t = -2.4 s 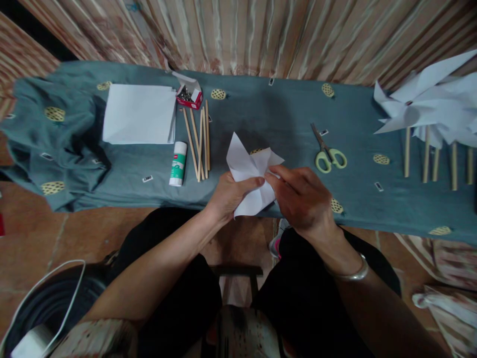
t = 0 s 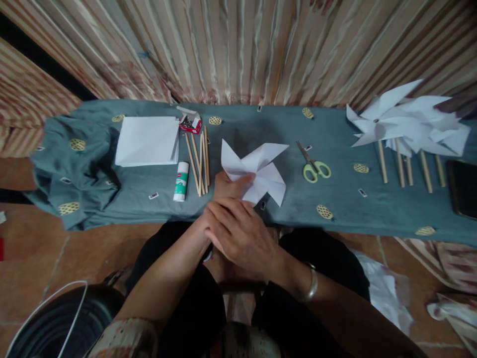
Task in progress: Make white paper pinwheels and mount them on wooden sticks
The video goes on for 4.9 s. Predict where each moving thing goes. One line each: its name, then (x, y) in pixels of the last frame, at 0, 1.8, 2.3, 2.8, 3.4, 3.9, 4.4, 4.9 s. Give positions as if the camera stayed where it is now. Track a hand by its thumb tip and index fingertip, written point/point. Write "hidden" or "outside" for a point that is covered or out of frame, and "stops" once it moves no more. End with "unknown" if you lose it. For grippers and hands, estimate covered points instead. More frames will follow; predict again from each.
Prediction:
white paper pinwheel: hidden (265, 200) (248, 219) (260, 210) (201, 157) (217, 147) (222, 147) (222, 148)
right hand: (213, 228)/(205, 213) (178, 134)/(180, 142) (180, 134)/(186, 136) (169, 119)/(179, 125) (265, 184)/(268, 194) (273, 174)/(266, 172) (264, 174)/(258, 175) (267, 172)/(260, 172)

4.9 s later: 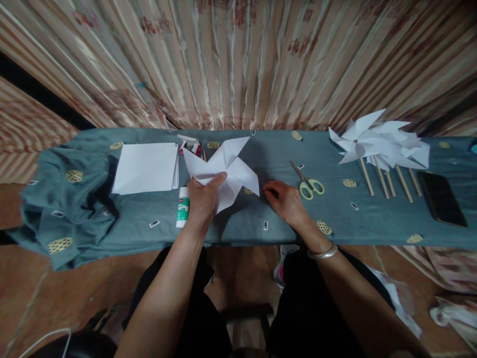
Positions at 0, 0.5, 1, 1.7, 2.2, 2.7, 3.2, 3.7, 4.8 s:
white paper pinwheel: (225, 174) (227, 174) (232, 176) (250, 184) (249, 187) stops
metal thumbtack: (265, 192) (266, 190) (264, 191) (260, 191) (254, 190) (256, 191) stops
left hand: (226, 173)/(219, 164) (229, 173)/(224, 167) (233, 176)/(229, 171) (250, 185)/(245, 181) (254, 188)/(251, 186) (256, 190)/(251, 186) (257, 192)/(252, 187) (258, 193)/(252, 187) (261, 198)/(255, 189)
right hand: (267, 192)/(261, 193) (273, 189)/(265, 186) (267, 193)/(263, 197) (263, 191)/(262, 194) (258, 193)/(256, 196) stops

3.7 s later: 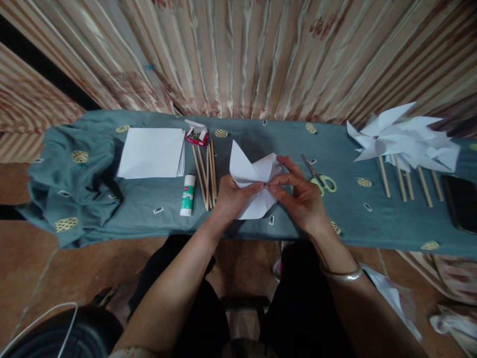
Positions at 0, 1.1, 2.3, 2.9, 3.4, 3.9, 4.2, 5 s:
right hand: (270, 187)/(269, 188) (269, 188)/(269, 189) (265, 186)/(289, 153) (266, 185)/(282, 157) (266, 187)/(281, 159) (265, 187)/(275, 162) (265, 189)/(274, 164) (265, 188)/(271, 170)

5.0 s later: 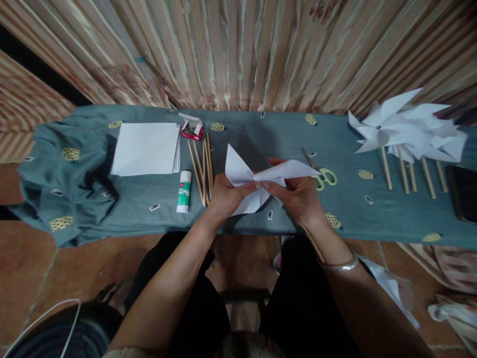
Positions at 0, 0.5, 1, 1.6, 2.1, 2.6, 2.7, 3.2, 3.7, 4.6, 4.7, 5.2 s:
white paper pinwheel: (259, 180) (259, 179) (260, 179) (260, 181) (260, 180) (275, 177) (277, 176) (280, 177) (286, 178) (287, 198) (290, 201) (304, 222)
metal thumbtack: (261, 183) (261, 182) (261, 181) (262, 183) (263, 183) (277, 178) (279, 177) (282, 178) (288, 179) hidden hidden hidden
wooden stick: (204, 172) (204, 172) (204, 172) (204, 172) (204, 172) (204, 172) (204, 172) (208, 167) (240, 165) (271, 164) (272, 164) (282, 194)
left hand: (263, 184)/(257, 178) (264, 181)/(256, 175) (263, 184)/(256, 177) (265, 184)/(258, 176) (264, 187)/(259, 179) (233, 160)/(240, 158) (225, 164)/(224, 155) (212, 167)/(211, 150) (231, 175)/(236, 164) (272, 175)/(271, 173) (273, 172)/(273, 172) (283, 202)/(282, 192)
right hand: (262, 183)/(268, 164) (263, 181)/(268, 164) (262, 183)/(269, 163) (263, 184)/(268, 170) (263, 184)/(268, 170) (276, 178)/(283, 168) (279, 179)/(285, 168) (285, 178)/(288, 167) (290, 179)/(293, 170) (294, 201)/(293, 193) (297, 202)/(295, 197) (333, 231)/(321, 217)

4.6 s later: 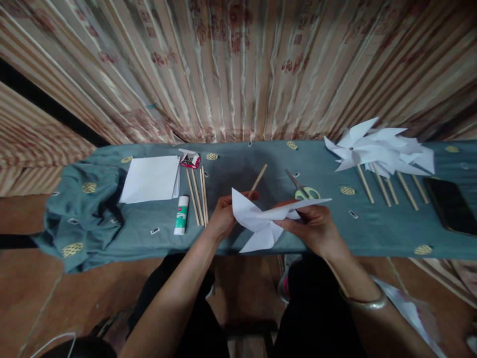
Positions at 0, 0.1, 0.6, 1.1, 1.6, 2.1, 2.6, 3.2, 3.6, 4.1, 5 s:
white paper pinwheel: (268, 218) (270, 220) (276, 239) (284, 244) (286, 243) (288, 243) (289, 242) (289, 243) (290, 243) (287, 225) (271, 219)
wooden stick: (253, 189) (252, 190) (261, 215) (276, 223) (283, 222) (289, 221) (288, 219) (292, 221) (293, 222) hidden hidden
left hand: (255, 198)/(256, 196) (254, 196)/(258, 195) (263, 222)/(264, 213) (274, 234)/(274, 232) (276, 236)/(276, 237) (277, 237)/(273, 235) (276, 236)/(265, 244) (276, 236)/(275, 232) (276, 239)/(276, 235) (270, 235)/(263, 242) (266, 239)/(261, 233)
right hand: (274, 220)/(273, 213) (274, 222)/(275, 217) (300, 246)/(287, 234) (313, 253)/(300, 237) (315, 246)/(304, 233) (313, 244)/(304, 233) (316, 243)/(306, 235) (314, 239)/(303, 232) (313, 239)/(300, 234) (297, 227)/(296, 222) (273, 220)/(275, 220)

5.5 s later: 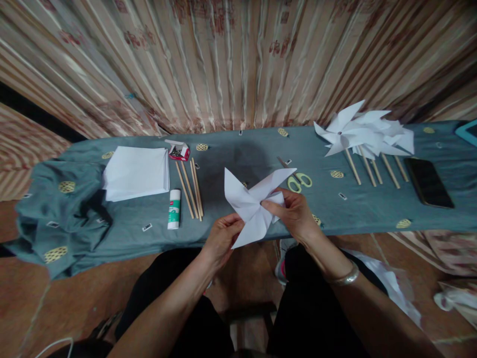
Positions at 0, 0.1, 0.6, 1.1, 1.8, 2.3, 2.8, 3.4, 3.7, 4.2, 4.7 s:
white paper pinwheel: (259, 203) (259, 203) (256, 203) (255, 203) (256, 206) (256, 207) (255, 206) (254, 216) (251, 220) stops
metal thumbtack: (261, 203) (260, 203) (257, 203) (257, 203) (258, 206) (258, 207) (256, 206) (256, 214) (252, 218) (248, 219) (248, 222)
wooden stick: hidden hidden hidden hidden (231, 262) (234, 253) (233, 254) (240, 272) (241, 281) (242, 276) (246, 273)
left hand: (254, 223)/(251, 220) (254, 224)/(251, 220) (253, 222)/(250, 219) (255, 224)/(251, 219) (256, 227)/(253, 221) (257, 229)/(253, 225) (256, 229)/(253, 225) (259, 240)/(256, 234) (257, 246)/(253, 239) (254, 240)/(252, 239) (251, 242)/(250, 242)
right hand: (261, 202)/(261, 202) (259, 203)/(260, 203) (257, 203)/(259, 203) (256, 205)/(259, 203) (256, 207)/(258, 210) (256, 209)/(256, 210) (255, 208)/(256, 210) (254, 217)/(257, 216) (249, 224)/(255, 219) (245, 223)/(251, 219) (250, 214)/(255, 190)

